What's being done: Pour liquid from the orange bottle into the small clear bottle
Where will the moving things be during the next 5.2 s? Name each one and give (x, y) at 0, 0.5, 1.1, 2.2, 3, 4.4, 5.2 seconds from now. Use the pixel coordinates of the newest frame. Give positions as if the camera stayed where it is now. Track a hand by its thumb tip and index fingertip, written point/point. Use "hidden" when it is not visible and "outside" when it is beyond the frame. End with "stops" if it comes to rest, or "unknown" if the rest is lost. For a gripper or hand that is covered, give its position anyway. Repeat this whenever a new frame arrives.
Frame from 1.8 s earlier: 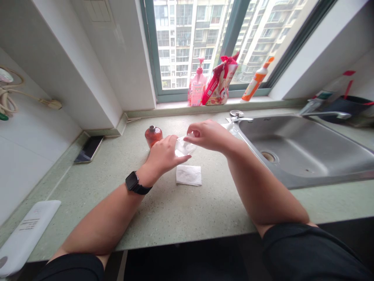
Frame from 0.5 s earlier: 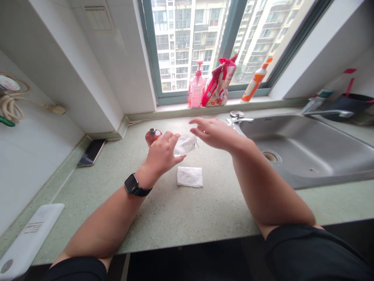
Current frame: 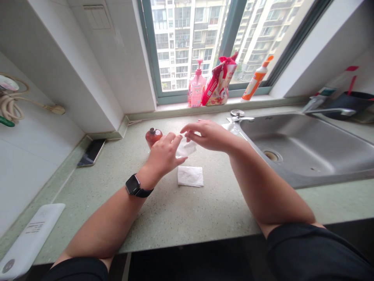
small clear square bottle: (186, 148) (186, 147) (187, 147) (186, 147) (186, 146) (183, 146) (179, 140)
white pump cap with tube: (191, 139) (189, 138) (194, 141) (191, 142) (191, 129) (203, 128) (207, 134)
left hand: (184, 156)/(182, 139) (185, 157)/(182, 140) (185, 157)/(181, 139) (185, 157)/(181, 140) (188, 155)/(180, 138) (186, 154)/(176, 138) (183, 149)/(172, 133)
right hand: (186, 134)/(182, 136) (185, 133)/(179, 133) (187, 125)/(188, 132) (187, 130)/(184, 124) (192, 134)/(189, 127) (205, 132)/(202, 128) (210, 139)/(207, 135)

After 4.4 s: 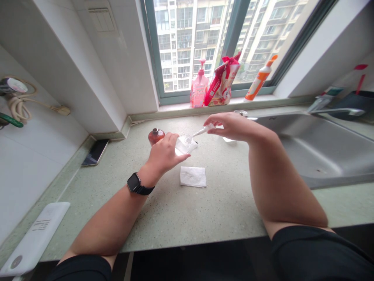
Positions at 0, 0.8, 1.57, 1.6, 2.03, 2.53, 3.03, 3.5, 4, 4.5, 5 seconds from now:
orange bottle: (156, 137) (156, 137) (156, 137) (156, 137) (156, 137) (156, 137) (156, 137) (156, 137) (158, 144) (162, 139) (167, 139)
small clear square bottle: (185, 146) (181, 140) (182, 139) (182, 139) (184, 140) (184, 138) (187, 137) (188, 131) (189, 125) (189, 128) (192, 129)
white pump cap with tube: (206, 129) (209, 134) (205, 142) stops
left hand: (188, 155)/(179, 139) (185, 149)/(175, 134) (186, 148)/(175, 132) (186, 148)/(175, 132) (187, 150)/(176, 133) (189, 149)/(176, 131) (191, 148)/(179, 132) (163, 136)/(149, 116) (161, 147)/(159, 137) (168, 145)/(165, 129) (175, 147)/(169, 135)
right hand: (208, 133)/(205, 129) (212, 139)/(209, 136) (210, 147)/(207, 142) (210, 147)/(207, 142) (209, 149)/(205, 140) (199, 136)/(198, 134) (197, 151)/(179, 134) (192, 144)/(182, 128) (190, 137)/(188, 123) (191, 139)/(191, 123) (193, 141)/(191, 125)

